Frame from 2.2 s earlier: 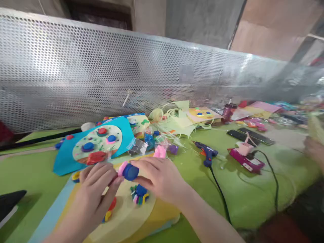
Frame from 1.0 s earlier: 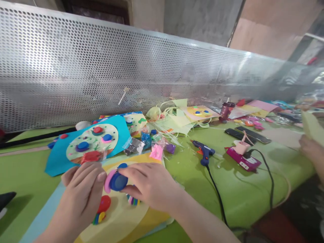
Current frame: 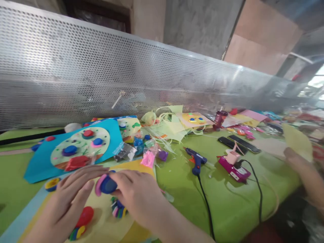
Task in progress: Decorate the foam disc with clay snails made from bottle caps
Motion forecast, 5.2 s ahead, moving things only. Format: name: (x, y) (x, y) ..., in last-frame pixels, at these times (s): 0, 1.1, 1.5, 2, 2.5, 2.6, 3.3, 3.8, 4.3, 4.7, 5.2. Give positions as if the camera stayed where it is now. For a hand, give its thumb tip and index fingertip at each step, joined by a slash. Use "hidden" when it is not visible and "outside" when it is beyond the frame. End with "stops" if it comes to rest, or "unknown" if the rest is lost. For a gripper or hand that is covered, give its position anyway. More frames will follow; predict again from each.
blue bottle cap with pink clay: (107, 184) (105, 186) (104, 188) (104, 187) (105, 187) (105, 186) (103, 190) (101, 193) (104, 188) (105, 188) (104, 191)
left hand: (95, 180)/(105, 171) (101, 181)/(108, 174) (102, 182)/(110, 173) (101, 179)/(111, 175) (99, 177)/(110, 176) (96, 175)/(110, 173) (97, 175)/(109, 170) (95, 179)/(109, 174) (92, 177)/(102, 176) (96, 181)/(92, 192) (96, 185)/(100, 191)
right hand: (112, 191)/(110, 176) (108, 192)/(106, 177) (106, 195)/(106, 180) (108, 194)/(106, 181) (109, 193)/(105, 179) (109, 193)/(106, 179) (110, 193)/(105, 180) (114, 192)/(103, 183) (111, 191)/(107, 179) (110, 192)/(107, 179) (106, 199)/(103, 184)

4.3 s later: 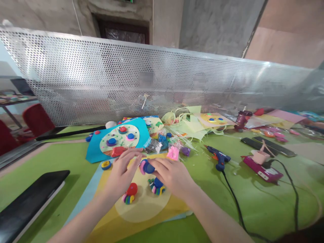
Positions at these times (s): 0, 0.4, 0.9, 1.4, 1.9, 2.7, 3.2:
blue bottle cap with pink clay: (148, 167) (149, 166) (148, 169) (147, 169) (147, 169) (146, 170) (161, 161)
left hand: (141, 156)/(145, 158) (143, 160)/(140, 168) (143, 164)/(144, 170) (143, 160)/(144, 172) (143, 158)/(147, 168) (140, 157)/(148, 158) (117, 139)/(123, 137)
right hand: (153, 170)/(148, 161) (153, 170)/(149, 160) (151, 174)/(146, 164) (151, 174)/(146, 163) (151, 174)/(146, 164) (151, 173)/(145, 164) (162, 164)/(159, 160)

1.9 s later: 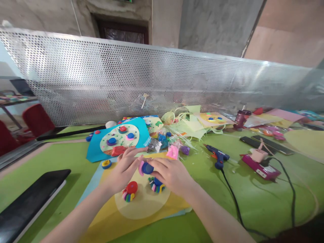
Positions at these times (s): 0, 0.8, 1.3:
blue bottle cap with pink clay: (147, 167) (146, 169) (161, 160)
left hand: (143, 157)/(147, 166) (139, 156)/(148, 157) (117, 139)/(123, 136)
right hand: (150, 172)/(146, 163) (151, 172)/(145, 163) (162, 163)/(159, 159)

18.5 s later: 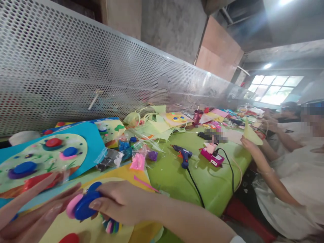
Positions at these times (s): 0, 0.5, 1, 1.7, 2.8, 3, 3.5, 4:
blue bottle cap with pink clay: (85, 205) (89, 201) (93, 195) (102, 186) (92, 199) (94, 200) stops
right hand: (85, 208)/(94, 216) (91, 196)/(91, 209) (96, 188)/(98, 204) (106, 179)/(105, 201) (90, 196)/(102, 205) (92, 195)/(104, 207) (97, 192)/(103, 207) (97, 187)/(101, 211)

